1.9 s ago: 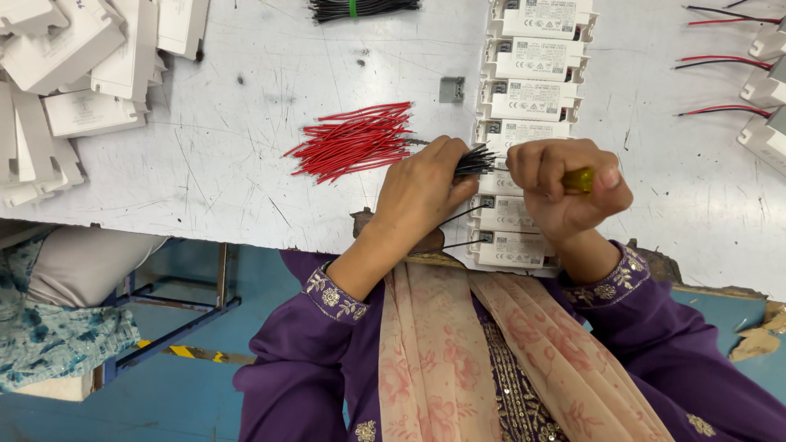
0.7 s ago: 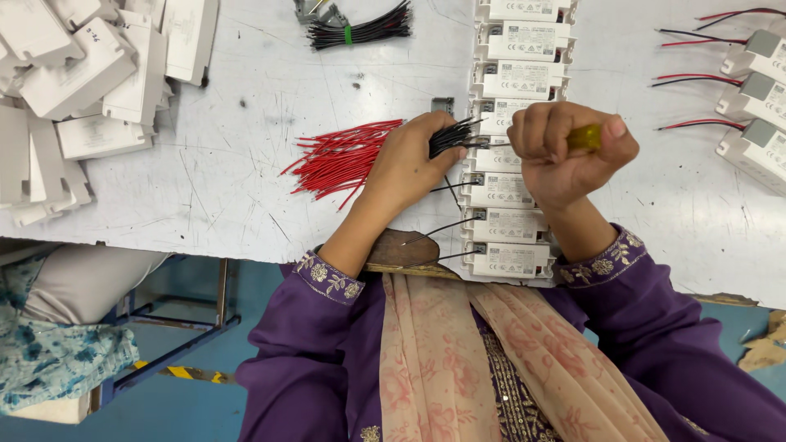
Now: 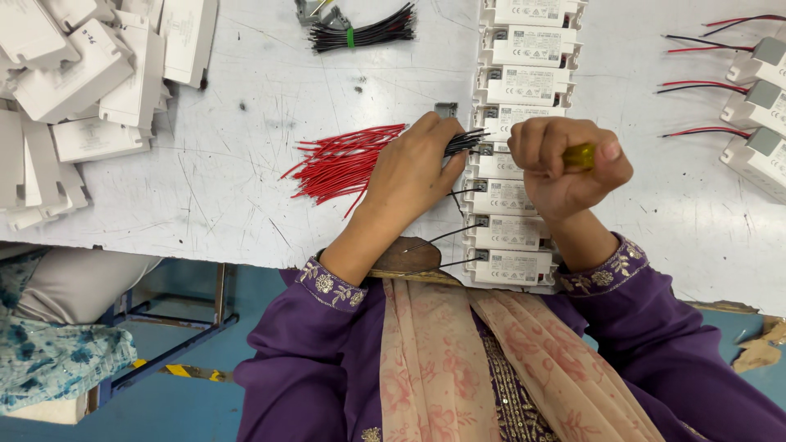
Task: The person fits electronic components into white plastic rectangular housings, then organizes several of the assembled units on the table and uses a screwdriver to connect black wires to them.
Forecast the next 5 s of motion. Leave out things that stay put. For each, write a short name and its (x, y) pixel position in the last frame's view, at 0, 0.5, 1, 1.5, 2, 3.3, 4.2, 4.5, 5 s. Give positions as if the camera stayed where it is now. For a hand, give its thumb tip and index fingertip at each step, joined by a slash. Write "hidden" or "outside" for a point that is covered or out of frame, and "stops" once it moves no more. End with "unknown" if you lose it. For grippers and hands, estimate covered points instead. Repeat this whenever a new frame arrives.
yellow-handled screwdriver: (572, 156) (569, 158) (567, 155) (557, 162) (599, 136) (577, 90) (573, 90) (612, 39) (588, 30)
loose bunch of black wires: (459, 144) (472, 139) (474, 132) (478, 133) (460, 132) (463, 94) (462, 92) (453, 39) (454, 50)
left hand: (463, 157)/(455, 143) (468, 154)/(468, 133) (475, 146)/(478, 117) (477, 148)/(479, 117) (468, 156)/(459, 122) (467, 113)/(457, 94) (471, 105)/(458, 89) (459, 55)/(446, 51) (474, 53)/(462, 49)
right hand: (617, 140)/(561, 175) (616, 141)/(558, 177) (610, 133)/(559, 174) (594, 142)/(549, 180) (664, 118)/(582, 161) (631, 61)/(565, 114) (622, 61)/(559, 110) (687, 2)/(596, 68) outside/(576, 56)

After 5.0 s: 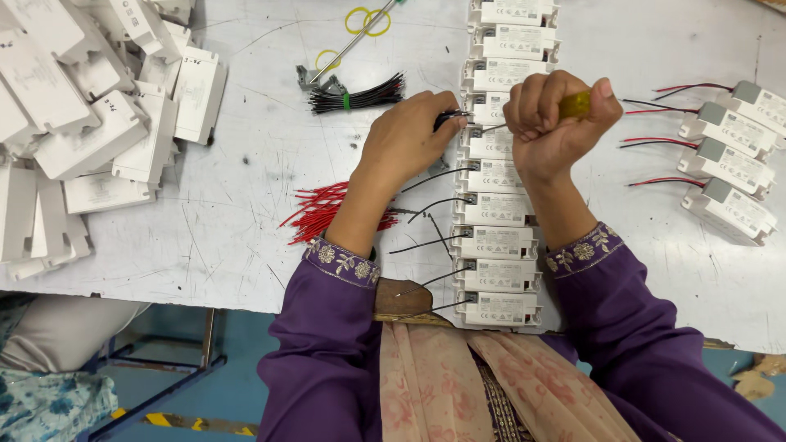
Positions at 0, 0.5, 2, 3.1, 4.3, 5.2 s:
yellow-handled screwdriver: (562, 109) (557, 113) (548, 125) (529, 139) (503, 162) (485, 156)
loose bunch of black wires: (446, 119) (452, 127) (442, 119) (500, 118) (453, 116) (413, 124)
left hand: (464, 123)/(453, 118) (466, 132)/(456, 121) (463, 128)/(442, 128) (546, 109)/(525, 109) (455, 39)/(490, 27) (400, 94)/(431, 95)
right hand: (612, 81)/(554, 129) (605, 86)/(548, 133) (605, 93)/(545, 136) (597, 90)/(548, 109) (468, 174)/(478, 174) (465, 162)/(440, 136)

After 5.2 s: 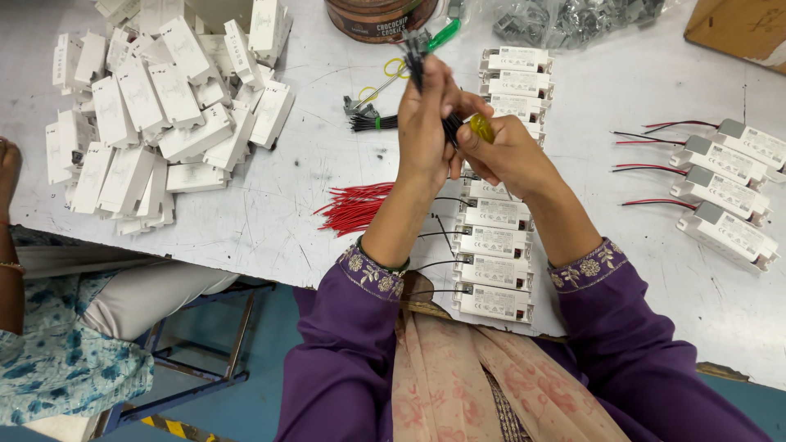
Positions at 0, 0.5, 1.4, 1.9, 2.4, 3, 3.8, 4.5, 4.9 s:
yellow-handled screwdriver: (480, 129) (513, 147) (566, 87) (541, 99) (546, 106) (532, 111) (523, 115) (550, 60) (536, 71)
loose bunch of black wires: (432, 95) (442, 83) (465, 112) (476, 115) (472, 117) (475, 117) (480, 120) (469, 70) (480, 107)
left hand: (425, 67)/(444, 81) (468, 72)/(467, 94) (475, 122)/(465, 118) (479, 125)/(471, 120) (477, 128)/(470, 123) (477, 129)/(471, 121) (481, 133)/(475, 120) (474, 76)/(468, 79) (484, 114)/(474, 109)
right hand: (465, 124)/(451, 122) (521, 110)/(468, 93) (561, 80)/(569, 78) (535, 95)/(560, 74) (534, 108)/(571, 85) (515, 113)/(545, 88) (514, 113)/(532, 96) (544, 50)/(570, 34) (529, 65)/(550, 45)

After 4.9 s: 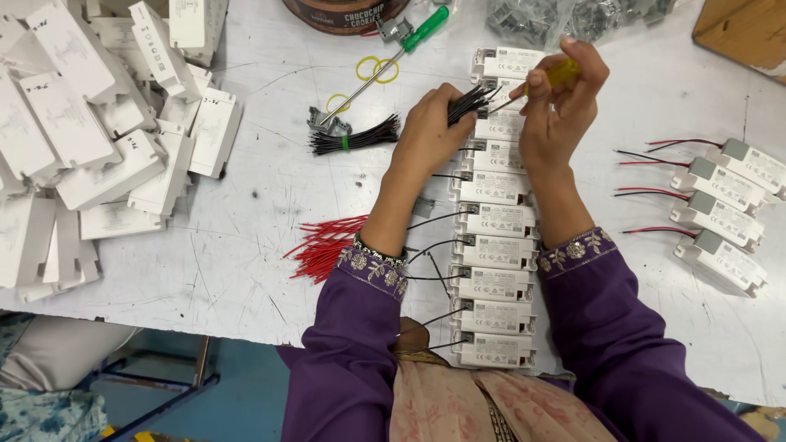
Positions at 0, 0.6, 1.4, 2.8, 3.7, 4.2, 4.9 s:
right hand: (535, 74)/(563, 48) (532, 77)/(559, 55) (531, 75)/(558, 59) (519, 76)/(546, 64) (518, 81)/(544, 70) (532, 73)/(563, 60) (533, 73)/(559, 59)

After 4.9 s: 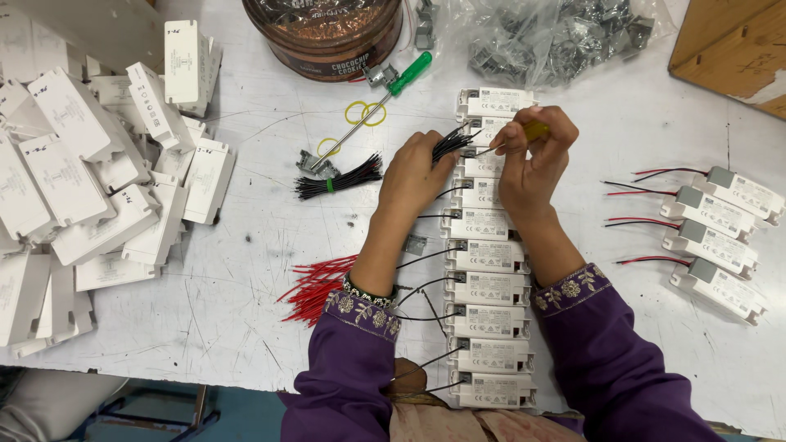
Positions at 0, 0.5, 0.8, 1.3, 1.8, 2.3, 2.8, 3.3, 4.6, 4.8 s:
yellow-handled screwdriver: (522, 136) (599, 82) (583, 77) (566, 79) (561, 81) (548, 94) (553, 91) (554, 93) (560, 91) (584, 76)
loose bunch of black wires: (448, 144) (447, 54) (464, 95) (467, 93) (469, 90) (478, 90) (482, 92) (484, 95) (475, 90) (452, 74)
left hand: (453, 151)/(442, 147) (451, 76)/(439, 78) (473, 104)/(456, 100) (471, 112)/(458, 101) (474, 107)/(459, 105) (479, 107)/(465, 94) (479, 107)/(465, 95) (480, 110)/(467, 95) (485, 100)/(468, 101) (466, 85)/(452, 95)
right hand: (513, 126)/(537, 113) (590, 62)/(643, 40) (566, 63)/(619, 29) (546, 70)/(592, 38) (537, 76)/(580, 47) (527, 82)/(564, 63) (533, 80)/(570, 63) (532, 82)/(569, 66) (544, 78)/(582, 60) (575, 59)/(613, 43)

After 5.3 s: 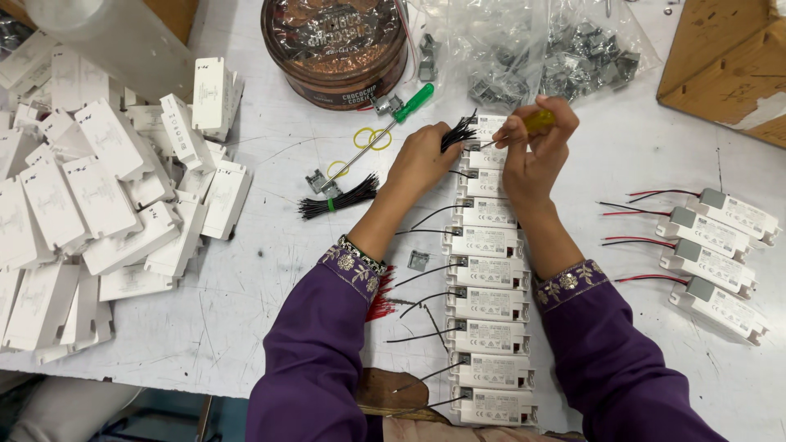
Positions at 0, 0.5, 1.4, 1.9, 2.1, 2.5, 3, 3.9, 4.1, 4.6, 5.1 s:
yellow-handled screwdriver: (527, 126) (521, 135) (535, 130) (537, 136) (544, 112) (533, 99) (525, 99) (517, 103) (519, 103) (553, 114) (592, 191)
loose bunch of black wires: (456, 134) (465, 135) (454, 132) (401, 87) (431, 117) (446, 114) (448, 112) (452, 116) (447, 113) (318, 131) (330, 247)
left hand: (461, 145)/(447, 144) (466, 149)/(453, 140) (461, 140)/(451, 150) (408, 103)/(410, 112) (439, 125)/(429, 118) (452, 125)/(443, 121) (454, 123)/(443, 120) (455, 127)/(445, 126) (453, 122)/(444, 126) (326, 145)/(321, 147) (321, 260)/(316, 241)
right hand: (513, 118)/(539, 101) (505, 126)/(531, 114) (519, 124)/(547, 110) (523, 127)/(546, 112) (531, 103)/(560, 88) (521, 87)/(547, 74) (511, 90)/(537, 72) (500, 95)/(526, 77) (503, 94)/(530, 75) (554, 102)/(584, 83) (636, 179)/(614, 185)

